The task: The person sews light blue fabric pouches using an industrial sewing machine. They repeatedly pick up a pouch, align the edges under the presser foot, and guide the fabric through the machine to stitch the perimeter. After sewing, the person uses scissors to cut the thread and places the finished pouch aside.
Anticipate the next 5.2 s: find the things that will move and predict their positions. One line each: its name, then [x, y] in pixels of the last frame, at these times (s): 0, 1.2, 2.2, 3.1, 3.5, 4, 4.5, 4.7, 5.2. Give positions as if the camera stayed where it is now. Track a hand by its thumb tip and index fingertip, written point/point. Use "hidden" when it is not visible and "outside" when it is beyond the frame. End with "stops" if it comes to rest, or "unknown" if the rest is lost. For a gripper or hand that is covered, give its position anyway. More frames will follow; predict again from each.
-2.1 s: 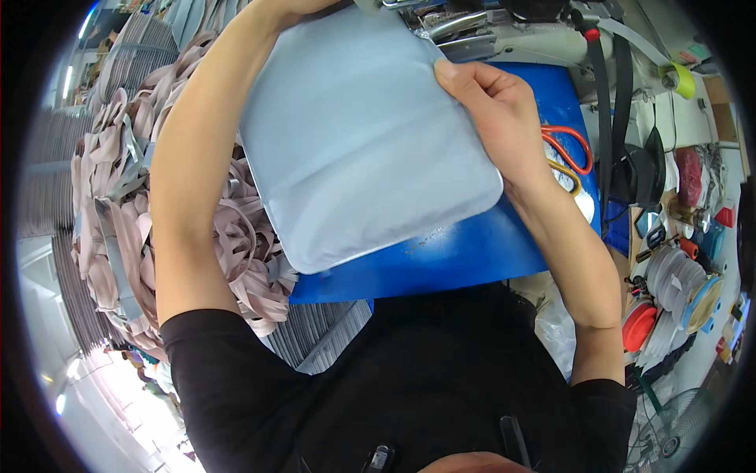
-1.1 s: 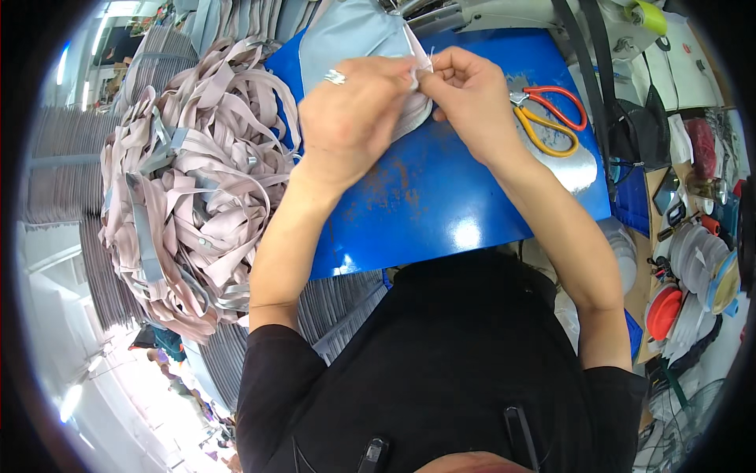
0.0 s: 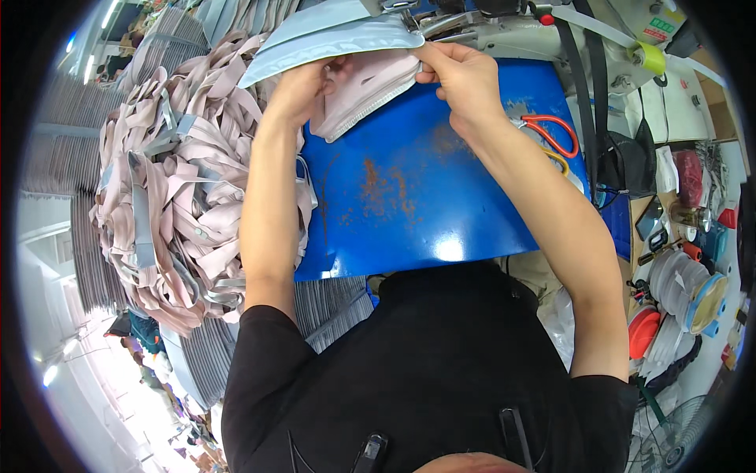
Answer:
light blue pouch with pink underside: [348, 59] [349, 70] [376, 111] [364, 77] [360, 62] [356, 75] [398, 53] [367, 101] [353, 116]
left hand: [341, 50]/[352, 50] [415, 127]/[418, 121] [348, 76]/[381, 53] [422, 132]/[428, 113] [423, 105]/[436, 95] [421, 127]/[427, 102] [402, 110]/[428, 92] [341, 79]/[377, 55] [342, 68]/[372, 43]
right hand: [413, 45]/[417, 54] [412, 64]/[414, 65] [417, 60]/[413, 51] [449, 126]/[448, 103] [435, 90]/[423, 85] [417, 47]/[418, 47] [420, 78]/[418, 61] [422, 80]/[416, 61] [416, 58]/[411, 51]

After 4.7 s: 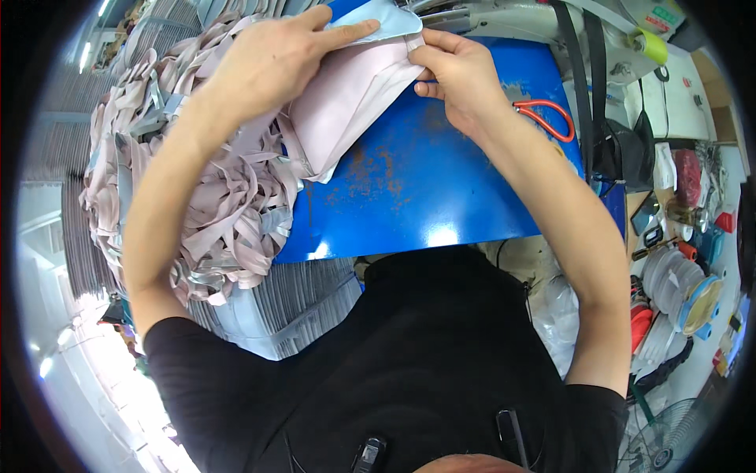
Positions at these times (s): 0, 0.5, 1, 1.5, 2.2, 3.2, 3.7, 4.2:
light blue pouch with pink underside: [352, 77] [336, 92] [325, 83] [376, 109] [333, 62] [352, 63] [375, 47] [292, 78]
left hand: [324, 54]/[362, 29] [324, 41]/[357, 17] [414, 63]/[413, 44] [454, 186]/[462, 150] [433, 110]/[437, 88] [306, 54]/[382, 37] [341, 39]/[339, 25] [398, 66]/[397, 51]
right hand: [410, 57]/[405, 38] [405, 34]/[400, 28] [419, 45]/[414, 33] [457, 154]/[444, 119] [427, 86]/[414, 77] [415, 55]/[411, 40] [404, 33]/[407, 30] [416, 37]/[411, 31]

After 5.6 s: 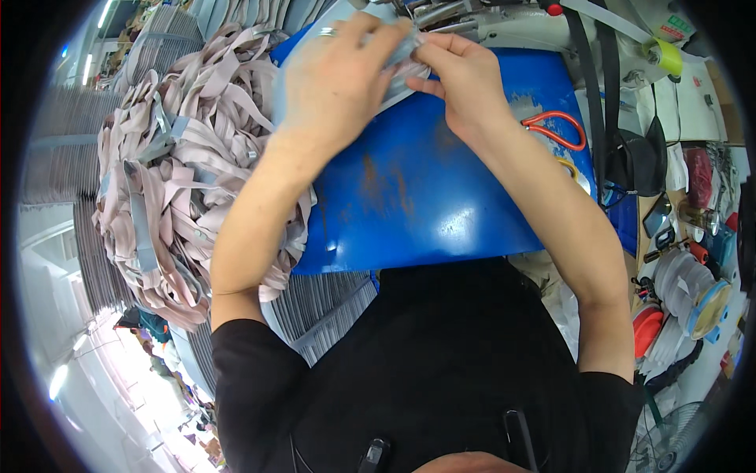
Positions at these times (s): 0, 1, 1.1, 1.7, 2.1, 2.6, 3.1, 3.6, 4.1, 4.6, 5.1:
light blue pouch with pink underside: [396, 71] [264, 155] [266, 160] [345, 143] [388, 133] [379, 131] [364, 115] [368, 117] [355, 105] [333, 58] [329, 58]
left hand: [386, 67]/[408, 29] [366, 58]/[372, 43] [369, 55]/[380, 39] [423, 69]/[420, 48] [344, 95]/[315, 74] [303, 137]/[299, 117] [279, 110]/[276, 90] [309, 163]/[298, 138] [293, 152]/[285, 126] [272, 94]/[266, 73] [312, 117]/[280, 86]
right hand: [417, 48]/[413, 45] [412, 49]/[413, 48] [413, 49]/[413, 48] [423, 52]/[417, 51] [435, 101]/[432, 83] [440, 75]/[419, 61] [548, 9]/[524, 14] [443, 106]/[440, 93] [449, 91]/[426, 72] [634, 4]/outside unknown

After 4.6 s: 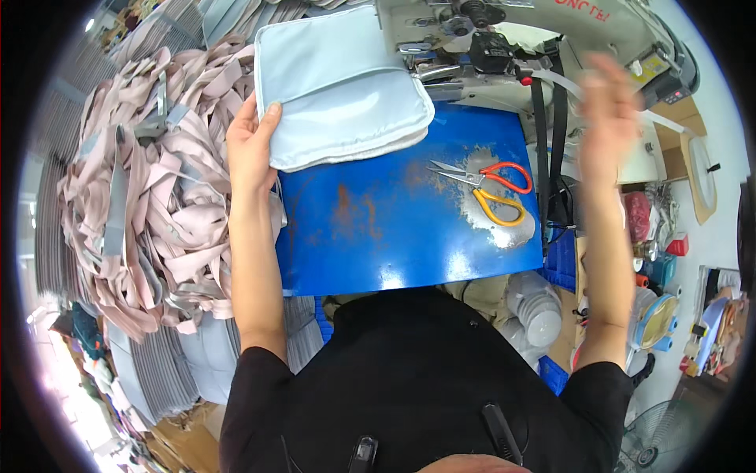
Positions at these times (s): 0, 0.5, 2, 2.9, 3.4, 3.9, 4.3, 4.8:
light blue pouch with pink underside: [339, 89] [336, 87] [308, 92] hidden hidden hidden hidden hidden
red and yellow handled scissors: [487, 186] [487, 186] [438, 147] [453, 173] [449, 177] [340, 259] stops
pink fabric strip loop: hidden hidden hidden hidden [52, 172] [206, 186] [438, 224] [443, 241]
left hand: [280, 106]/[275, 86] [309, 136]/[283, 102] [288, 124]/[263, 99] unknown
right hand: [590, 77]/[586, 61] [694, 67]/[684, 63] [438, 169]/[445, 143] [473, 171]/[473, 153] [476, 172]/[477, 158] [444, 160]/[425, 129] [444, 185]/[450, 139] [446, 195]/[442, 166]

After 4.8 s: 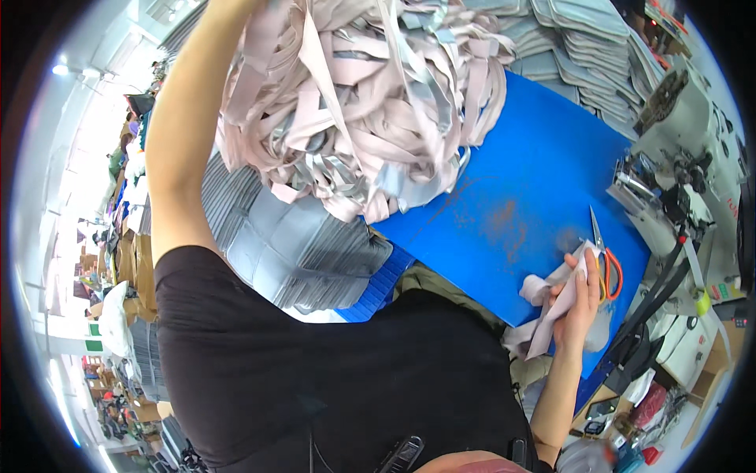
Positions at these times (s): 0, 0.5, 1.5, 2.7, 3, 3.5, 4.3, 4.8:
pink fabric strip loop: [553, 305] [551, 293] [564, 259] [579, 204] [574, 206] [573, 218] [581, 201] [549, 311]
light blue panel with mesh pocket: hidden hidden hidden [538, 255] [535, 254] [534, 251] [532, 240] [548, 208]
left hand: outside [274, 1]/outside outside [569, 192]/[564, 175] [563, 187]/[558, 170] [567, 189]/[559, 177] [580, 172]/[568, 156] [604, 145]/[599, 141]
right hand: [584, 275]/[593, 252] [568, 276]/[585, 247] [588, 249]/[596, 227] [567, 237]/[571, 243] [564, 244]/[566, 238] [564, 258]/[563, 254] [566, 258]/[564, 248] [605, 210]/[590, 206]

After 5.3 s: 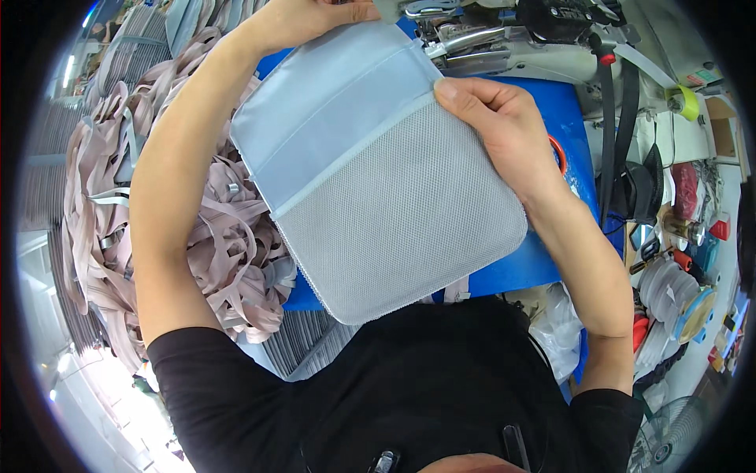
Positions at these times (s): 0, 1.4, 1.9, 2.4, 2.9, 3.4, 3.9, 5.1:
pink fabric strip loop: [456, 290] [453, 241] [437, 169] [437, 144] [452, 87] [462, 177] [431, 133] [459, 99]
light blue panel with mesh pocket: [376, 171] [365, 113] [378, 39] [238, 91] [406, 120] [363, 100] [404, 54] [414, 181]
left hand: [374, 16]/outside [338, 200]/[436, 162] [308, 81]/[402, 60] [372, 101]/[410, 61] [441, 208]/[464, 121] [356, 175]/[446, 135] [347, 82]/[396, 48] [405, 268]/[459, 233]
right hand: [443, 89]/[428, 95] [467, 145]/[448, 120] [438, 81]/[423, 69] [438, 80]/[425, 71] [446, 98]/[432, 74] [462, 122]/[446, 83] [438, 81]/[426, 68] [456, 120]/[437, 99]

